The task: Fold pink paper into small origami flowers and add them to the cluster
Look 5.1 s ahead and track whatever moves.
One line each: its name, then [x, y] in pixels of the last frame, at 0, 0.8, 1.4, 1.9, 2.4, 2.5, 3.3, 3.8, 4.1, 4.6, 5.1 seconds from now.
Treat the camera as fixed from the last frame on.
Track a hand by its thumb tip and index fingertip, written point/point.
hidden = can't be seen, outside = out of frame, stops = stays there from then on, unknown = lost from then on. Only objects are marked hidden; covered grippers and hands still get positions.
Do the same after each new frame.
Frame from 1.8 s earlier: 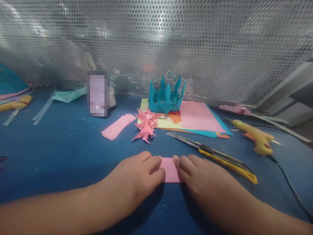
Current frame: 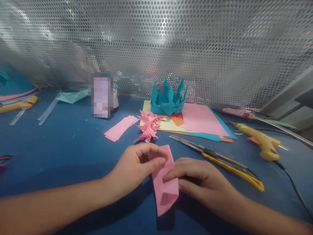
folded pink paper piece: [165, 180] [170, 171] [169, 165] [169, 166] [171, 171] [171, 171] [171, 173] [172, 174] [170, 172] [171, 173] [174, 178]
left hand: [167, 161]/[167, 159] [174, 171]/[176, 172] [168, 162]/[172, 162] [167, 166]/[159, 149] [170, 165]/[164, 162] [170, 162]/[162, 162] [169, 165]/[162, 166] [169, 166]/[161, 168] [166, 161]/[161, 163] [167, 165]/[158, 167] [170, 172]/[159, 174]
right hand: [173, 182]/[165, 184] [174, 171]/[180, 181] [171, 174]/[175, 172] [175, 165]/[174, 162] [174, 161]/[179, 170] [174, 162]/[179, 171] [176, 163]/[180, 174] [178, 165]/[175, 169] [183, 162]/[179, 159] [178, 166]/[180, 168] [181, 165]/[184, 170]

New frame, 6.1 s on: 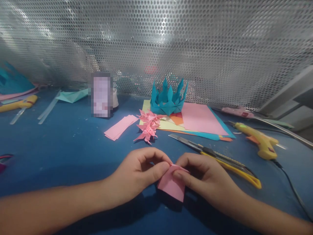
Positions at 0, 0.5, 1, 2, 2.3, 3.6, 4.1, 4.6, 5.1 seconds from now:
folded pink paper piece: [173, 182] [173, 185] [171, 191] [173, 168] [166, 163] [170, 160] [173, 157] [175, 159] [168, 152]
left hand: [171, 165]/[171, 168] [170, 169]/[171, 172] [164, 179]/[163, 180] [173, 173]/[164, 168] [162, 156]/[155, 158] [176, 174]/[170, 162] [170, 163]/[167, 158] [176, 173]/[170, 158] [168, 165]/[166, 150]
right hand: [172, 172]/[175, 181] [172, 174]/[178, 184] [171, 181]/[175, 190] [174, 161]/[181, 171] [170, 168]/[172, 172] [169, 169]/[173, 166] [167, 174]/[169, 176] [169, 171]/[170, 176] [176, 165]/[181, 169]

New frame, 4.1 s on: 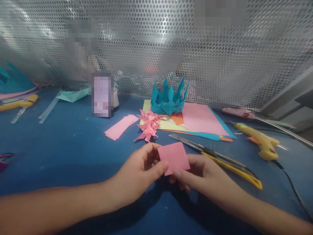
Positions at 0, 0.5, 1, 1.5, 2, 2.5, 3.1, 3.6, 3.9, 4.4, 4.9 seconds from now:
folded pink paper piece: [174, 158] [175, 159] [169, 152] [170, 152] [168, 166] [167, 168] [168, 170] [166, 164] [167, 163] stops
left hand: [171, 164]/[167, 158] [177, 174]/[171, 158] [168, 165]/[167, 150] [165, 157]/[160, 149] [159, 169]/[163, 171] [164, 179]/[161, 172] [163, 181]/[161, 186] [162, 173]/[161, 179] [160, 172]/[159, 174] [162, 169]/[158, 172] [163, 166]/[160, 171]
right hand: [167, 175]/[169, 177] [169, 171]/[170, 177] [176, 165]/[182, 170] [177, 162]/[181, 166] [184, 165]/[177, 174] [183, 171]/[173, 177] [180, 181]/[172, 183] [177, 171]/[173, 177] [177, 168]/[174, 168] [176, 167]/[174, 168] [177, 165]/[175, 165]

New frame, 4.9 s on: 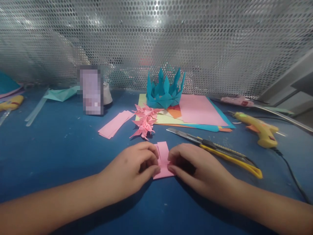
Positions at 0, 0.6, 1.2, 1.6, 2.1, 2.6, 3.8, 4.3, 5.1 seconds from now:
folded pink paper piece: [163, 161] [164, 161] [161, 159] [161, 160] [162, 159] [162, 161] [167, 170] stops
left hand: [158, 167]/[154, 173] [157, 167]/[159, 174] [154, 172]/[151, 177] [155, 165]/[155, 170] [154, 166]/[159, 175] [153, 166]/[160, 174] [159, 170]/[171, 164] [158, 167]/[164, 165] [160, 173]/[158, 177]
right hand: [174, 164]/[171, 165] [176, 164]/[178, 171] [173, 178]/[166, 177] [173, 182]/[167, 182] [169, 192]/[158, 179] [176, 187]/[180, 194] [177, 155]/[170, 148] [176, 157]/[169, 161] [178, 169]/[168, 168]

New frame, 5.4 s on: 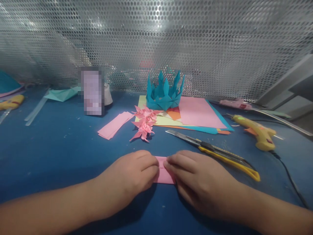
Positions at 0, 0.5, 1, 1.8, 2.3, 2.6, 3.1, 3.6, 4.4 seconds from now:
left hand: [156, 176]/[154, 180] [153, 177]/[151, 183] [155, 173]/[156, 178] [158, 172]/[150, 178] [155, 170]/[153, 174] [157, 172]/[156, 159] [162, 181]/[160, 164] [156, 176]/[162, 170] [148, 167]/[156, 145]
right hand: [176, 176]/[169, 176] [176, 182]/[177, 187] [173, 173]/[168, 175] [173, 169]/[162, 167] [176, 168]/[171, 163] [172, 169]/[164, 158] [180, 151]/[177, 142] [184, 152]/[181, 137] [183, 164]/[168, 154]

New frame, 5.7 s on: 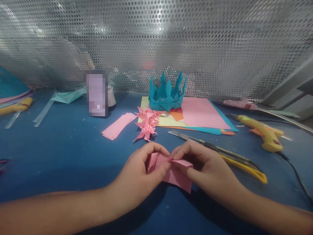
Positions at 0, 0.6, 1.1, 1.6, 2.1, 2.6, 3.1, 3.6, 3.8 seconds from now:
folded pink paper piece: [171, 172] [172, 174] [172, 172] [173, 174] [174, 176] [173, 176] [175, 176] [165, 161] [164, 160]
left hand: [170, 162]/[169, 158] [170, 166]/[168, 159] [169, 167]/[167, 157] [166, 171]/[168, 160] [170, 170]/[167, 160] [167, 176]/[169, 167] [172, 171]/[170, 178] [167, 153]/[160, 160] [165, 150]/[159, 158]
right hand: [178, 163]/[176, 163] [176, 163]/[177, 164] [182, 164]/[178, 160] [188, 168]/[179, 161] [185, 168]/[178, 152] [188, 170]/[183, 152] [186, 168]/[186, 157] [184, 161]/[173, 149] [183, 157]/[176, 143]

